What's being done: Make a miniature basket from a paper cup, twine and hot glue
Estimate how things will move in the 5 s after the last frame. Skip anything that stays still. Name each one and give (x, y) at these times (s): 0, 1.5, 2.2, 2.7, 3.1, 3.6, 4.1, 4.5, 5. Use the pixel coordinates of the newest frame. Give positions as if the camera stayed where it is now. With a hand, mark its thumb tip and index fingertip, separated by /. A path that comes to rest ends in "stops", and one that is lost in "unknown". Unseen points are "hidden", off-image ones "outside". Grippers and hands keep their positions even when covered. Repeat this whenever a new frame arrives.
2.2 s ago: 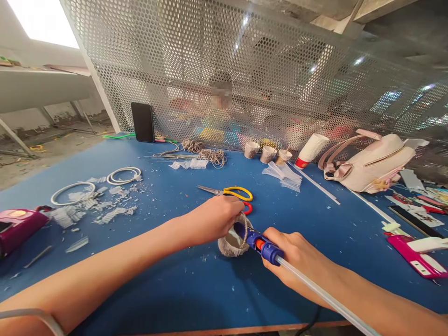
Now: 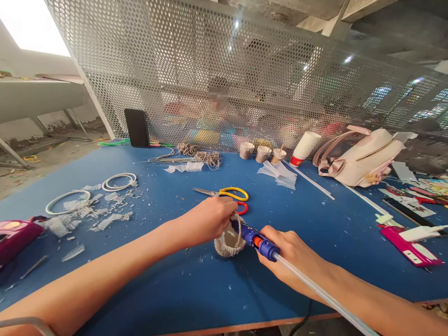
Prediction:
blue hot glue gun: (260, 243) (249, 236) (297, 232) (268, 238) (248, 242) (257, 250) (255, 249) (253, 252) (258, 249)
right hand: (264, 247)/(266, 251) (255, 248)/(255, 246) (284, 249)/(296, 265) unknown

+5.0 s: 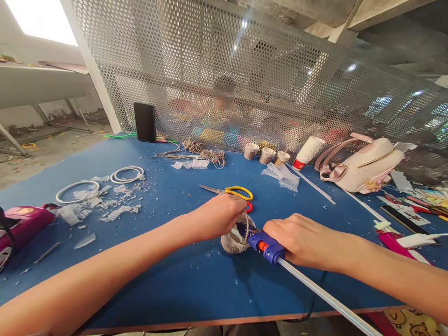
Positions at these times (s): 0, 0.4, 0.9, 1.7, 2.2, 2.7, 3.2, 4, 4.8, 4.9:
paper cup basket with twine handle: (237, 236) (236, 236) (238, 233) (238, 232) (238, 237) (247, 242) (238, 235) (224, 233) (226, 235) (227, 235)
blue hot glue gun: (265, 245) (265, 243) (289, 229) (264, 184) (268, 185) (269, 191) stops
left hand: (235, 211)/(238, 222) (235, 211)/(238, 222) (234, 211)/(237, 222) (232, 207)/(237, 219) (231, 212)/(236, 224) (240, 220)/(244, 229) (226, 214)/(233, 221) (209, 214)/(216, 221) (207, 222)/(210, 230) (207, 224)/(211, 231)
right hand: (278, 241)/(276, 244) (275, 239)/(274, 242) (288, 237)/(292, 241) (259, 187)/(261, 186) (260, 191)/(264, 191) (265, 198)/(267, 199) (282, 219)/(283, 217) (239, 245)/(234, 228) (229, 255)/(232, 218) (231, 253)/(231, 217)

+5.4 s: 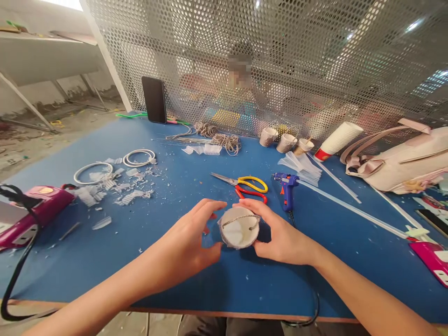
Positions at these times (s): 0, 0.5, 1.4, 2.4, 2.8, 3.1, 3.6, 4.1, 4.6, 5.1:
paper cup basket with twine handle: (239, 228) (241, 228) (241, 229) (236, 229) (237, 209) (246, 204) (251, 210) (245, 210) (243, 211) (241, 213)
left hand: (215, 241)/(229, 210) (226, 241)/(234, 218) (233, 242)/(237, 230) (217, 246)/(231, 205) (232, 226)/(232, 188) (238, 215)/(241, 183) (240, 223)/(251, 194) (235, 221)/(240, 192) (234, 224)/(240, 194) (235, 229)/(238, 194)
right hand: (254, 244)/(239, 203) (261, 237)/(243, 200) (249, 218)/(242, 213) (257, 231)/(245, 205) (246, 240)/(243, 195) (248, 231)/(248, 192) (251, 234)/(244, 195) (249, 237)/(242, 198) (245, 234)/(241, 198) (243, 232)/(244, 198)

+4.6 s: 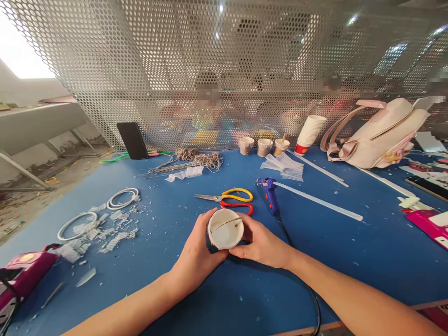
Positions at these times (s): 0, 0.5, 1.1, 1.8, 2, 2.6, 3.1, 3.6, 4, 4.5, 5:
paper cup basket with twine handle: (225, 230) (225, 232) (219, 229) (221, 222) (221, 222) (222, 220) (221, 221) (218, 223) (219, 223) (230, 224) (230, 221)
left hand: (221, 245)/(220, 212) (223, 250)/(220, 213) (227, 245)/(223, 218) (225, 241)/(219, 212) (225, 241)/(221, 211) (223, 241)/(219, 209) (220, 241)/(219, 209) (224, 243)/(217, 210) (217, 246)/(215, 208) (218, 238)/(220, 207) (225, 233)/(224, 208)
right hand: (230, 254)/(221, 217) (229, 251)/(225, 215) (231, 250)/(227, 215) (231, 245)/(230, 221) (232, 243)/(232, 222) (232, 242)/(233, 224) (232, 241)/(232, 224) (237, 240)/(231, 224) (242, 232)/(236, 216) (233, 242)/(236, 205) (232, 242)/(237, 205)

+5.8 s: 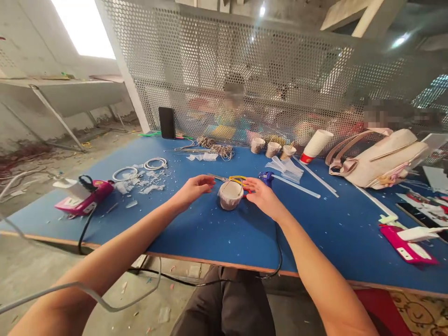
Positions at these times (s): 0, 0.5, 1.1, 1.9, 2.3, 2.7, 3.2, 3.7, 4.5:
paper cup basket with twine handle: (230, 195) (230, 196) (227, 194) (226, 196) (227, 198) (226, 199) (227, 200) (226, 204) (221, 203)
blue hot glue gun: (267, 177) (267, 177) (267, 177) (267, 177) (267, 177) (267, 177) (267, 177) (255, 183) (277, 180)
left hand: (213, 188)/(216, 182) (212, 195)/(215, 187) (214, 203)/(220, 186) (212, 201)/(215, 192) (213, 202)/(216, 194) (214, 209)/(223, 193) (226, 214)/(222, 196) (227, 220)/(224, 193) (227, 217)/(218, 196)
right hand: (247, 196)/(243, 180) (240, 204)/(237, 186) (230, 205)/(233, 185) (236, 190)/(234, 187) (236, 192)/(235, 189) (237, 201)/(234, 194) (267, 196)/(273, 189) (256, 178)/(257, 175) (272, 185)/(271, 178)

